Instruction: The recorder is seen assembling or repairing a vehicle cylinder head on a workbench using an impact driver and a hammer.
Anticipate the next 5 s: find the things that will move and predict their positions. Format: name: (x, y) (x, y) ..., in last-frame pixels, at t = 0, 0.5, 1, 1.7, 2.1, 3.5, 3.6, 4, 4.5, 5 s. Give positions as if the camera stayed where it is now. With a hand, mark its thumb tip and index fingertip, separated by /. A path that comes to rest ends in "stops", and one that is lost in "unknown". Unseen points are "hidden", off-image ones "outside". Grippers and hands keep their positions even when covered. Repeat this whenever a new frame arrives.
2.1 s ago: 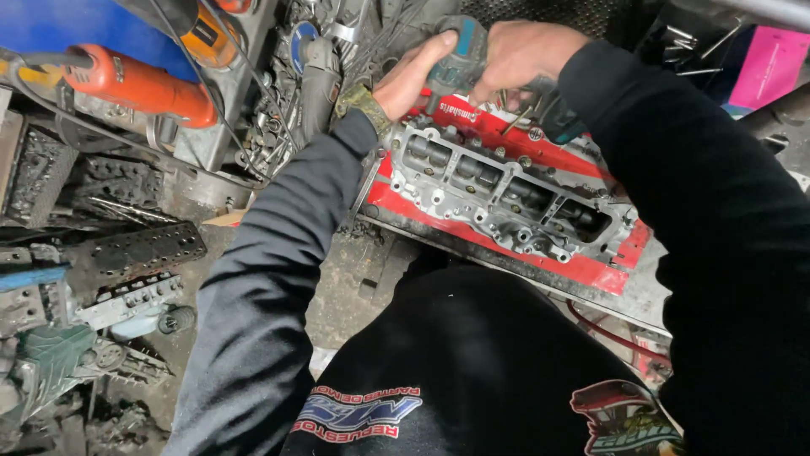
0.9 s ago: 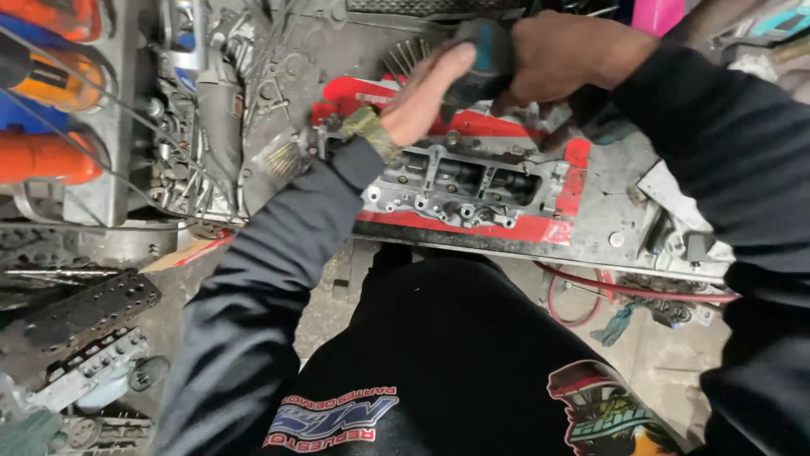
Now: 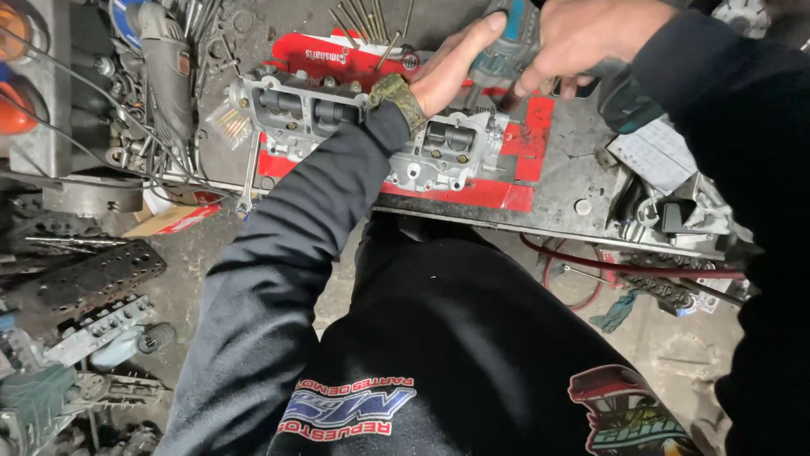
teal cordless impact driver: (532, 57) (502, 146) (479, 132) (449, 133) (405, 131) (306, 130) (272, 122) (229, 96) (126, 57) (150, 54)
left hand: (491, 22)/(517, 31) (484, 114)/(487, 99) (467, 94)/(464, 66) (442, 97)/(449, 84) (395, 94)/(400, 75) (295, 89)/(318, 64) (265, 77)/(295, 48) (227, 59)/(258, 49) (173, 26)/(228, 6) (179, 19)/(210, 2)
right hand: (527, 98)/(561, 90) (517, 166)/(535, 160) (510, 148)/(532, 145) (488, 152)/(511, 141) (443, 149)/(453, 142) (361, 138)/(381, 135) (339, 129)/(371, 131) (307, 112)/(317, 109) (271, 80)/(274, 87) (258, 83)/(271, 86)

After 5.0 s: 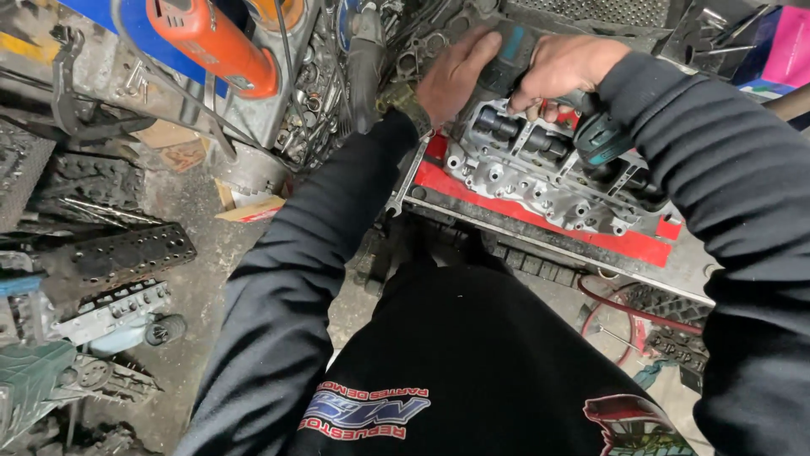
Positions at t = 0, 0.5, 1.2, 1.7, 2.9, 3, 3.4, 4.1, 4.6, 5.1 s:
teal cordless impact driver: (525, 76) (556, 81) (800, 257) outside outside stops
aluminium cylinder head: (557, 167) (557, 167) (557, 167) (557, 167) (557, 167) (557, 167) (557, 167) (570, 162) (562, 168) (578, 175)
left hand: (491, 43)/(502, 31) (533, 58)/(541, 47) (636, 126)/(643, 153) (639, 221)/(638, 224) (711, 240)/(748, 245) (708, 210)/(777, 217) (690, 195)/(777, 198) (467, 109)/(454, 91) (447, 99)/(432, 107) (486, 86)/(469, 89)
right hand: (522, 111)/(526, 116) (551, 127)/(576, 133) (805, 284)/outside outside (738, 301)/(794, 207) (768, 218)/outside (720, 181)/outside (688, 198)/(688, 185) (691, 191)/(685, 185) (710, 168)/(681, 161)

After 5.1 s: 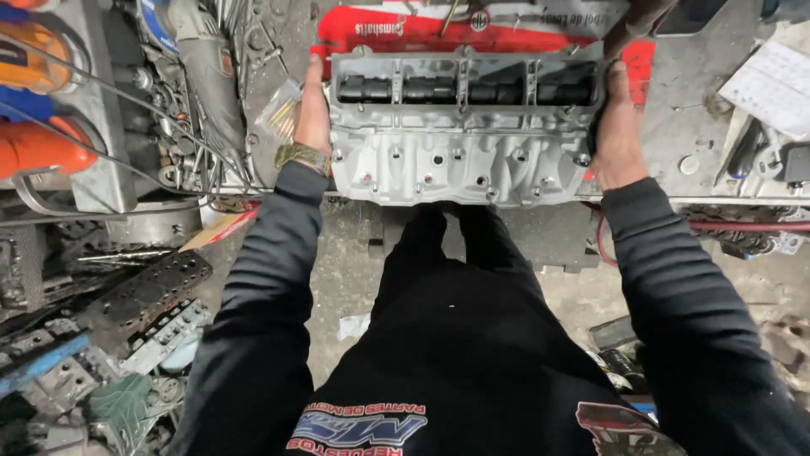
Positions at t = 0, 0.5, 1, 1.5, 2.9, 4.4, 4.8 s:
aluminium cylinder head: (463, 127) (466, 109) (459, 108) (449, 116) (453, 104) stops
black smartphone: (694, 15) (694, 15) (694, 15) (694, 15) (735, 303) hidden hidden
left hand: (311, 61)/(321, 59) (318, 51)/(316, 84) (324, 56)/(329, 66) (317, 73)/(325, 88) (464, 166)/(475, 152) outside outside
right hand: (621, 70)/(598, 63) (614, 53)/(593, 67) (604, 57)/(585, 56) (592, 63)/(571, 87) (780, 325)/(764, 273) (747, 425)/(724, 375) outside/(761, 392)

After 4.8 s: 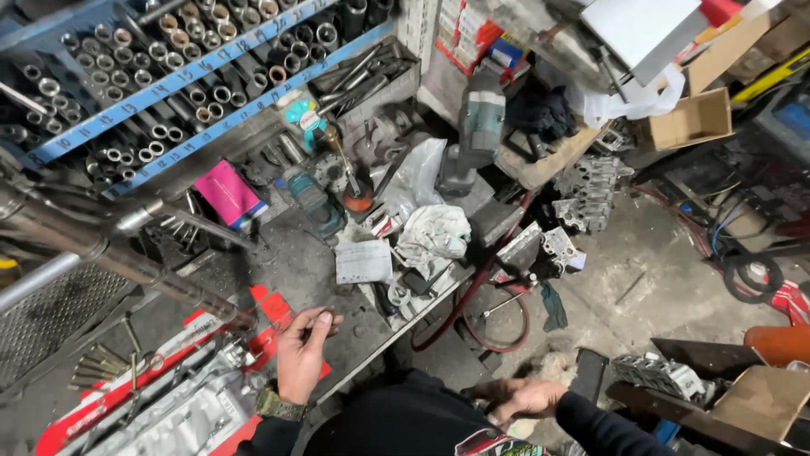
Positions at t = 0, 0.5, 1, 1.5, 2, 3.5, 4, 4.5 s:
white rag: (433, 237) (433, 237) (413, 237) (397, 220) (394, 248) stops
black-handled hammer: hidden hidden hidden hidden hidden (566, 118) (546, 292) (330, 337)
left hand: (324, 319)/(331, 311) (310, 340)/(314, 333) (314, 334)/(320, 328) (409, 236)/(407, 244) (405, 275)/(388, 261) (456, 292)/(447, 276) (411, 338)/(407, 322) outside
right hand: (496, 421)/(464, 400) (456, 326)/(458, 320) (408, 215)/(404, 213) (404, 205)/(414, 192) (528, 156)/(530, 159) (563, 123)/(554, 122) (543, 273)/(535, 260) (316, 322)/(326, 331)

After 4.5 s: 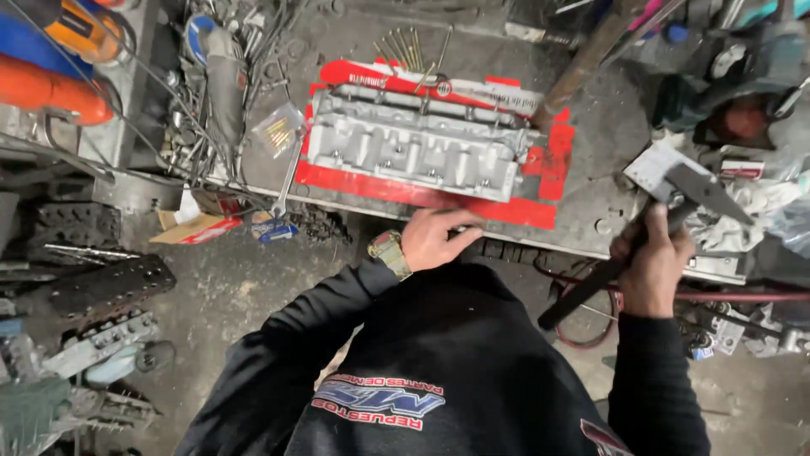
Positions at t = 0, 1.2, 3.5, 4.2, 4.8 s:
black-handled hammer: (652, 231) (512, 159) (563, 161) (355, 140) (413, 203)
short steel punch: hidden hidden hidden (345, 196) (297, 72)
left hand: (474, 234)/(478, 224) (324, 111)/(325, 94) outside (341, 192)/(345, 188) (292, 74)/(297, 63)
right hand: (662, 205)/(653, 222) (501, 142)/(502, 144) (544, 151)/(548, 148) (322, 157)/(348, 179) (388, 194)/(390, 218)

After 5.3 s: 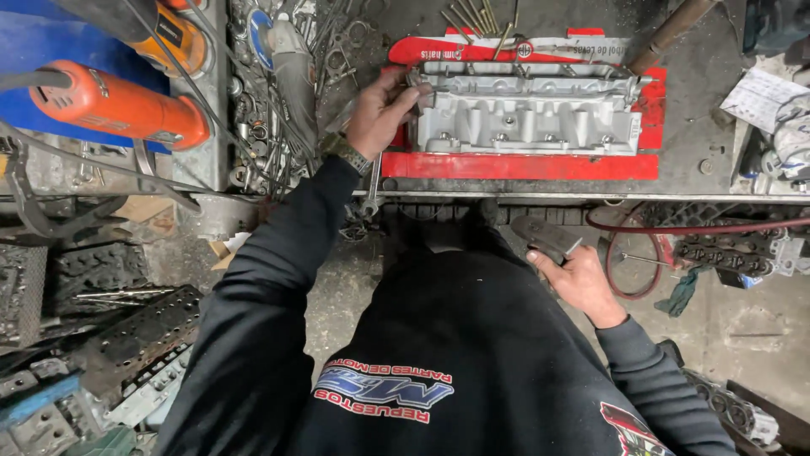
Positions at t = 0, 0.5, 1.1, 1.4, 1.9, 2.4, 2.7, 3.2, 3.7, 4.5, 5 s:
black-handled hammer: (557, 251) (558, 243) (558, 246) (555, 247) (555, 246) (553, 244) (556, 238) (516, 190) (482, 204) (585, 245) (730, 281)
short steel punch: (414, 86) (413, 91) (408, 88) (411, 89) (413, 101) (416, 105) (428, 117) (420, 123) (420, 128) (593, 114) (646, 129)
left hand: (413, 94)/(414, 72) (407, 86)/(415, 84) (422, 95)/(416, 80) (430, 101)/(417, 80) (435, 112)/(417, 90) (434, 115)/(424, 99) (437, 129)/(432, 112) (429, 134)/(426, 118) (430, 136)/(427, 121) (606, 128)/(606, 123) (652, 143)/(633, 134)
right hand: (535, 256)/(533, 241) (538, 254)/(538, 250) (539, 255)/(539, 254) (537, 258)/(536, 249) (537, 256)/(535, 247) (534, 254)/(547, 268) (537, 245)/(550, 263) (522, 234)/(530, 240) (503, 243)/(517, 248) (574, 290)/(578, 297) (693, 314)/(687, 318)

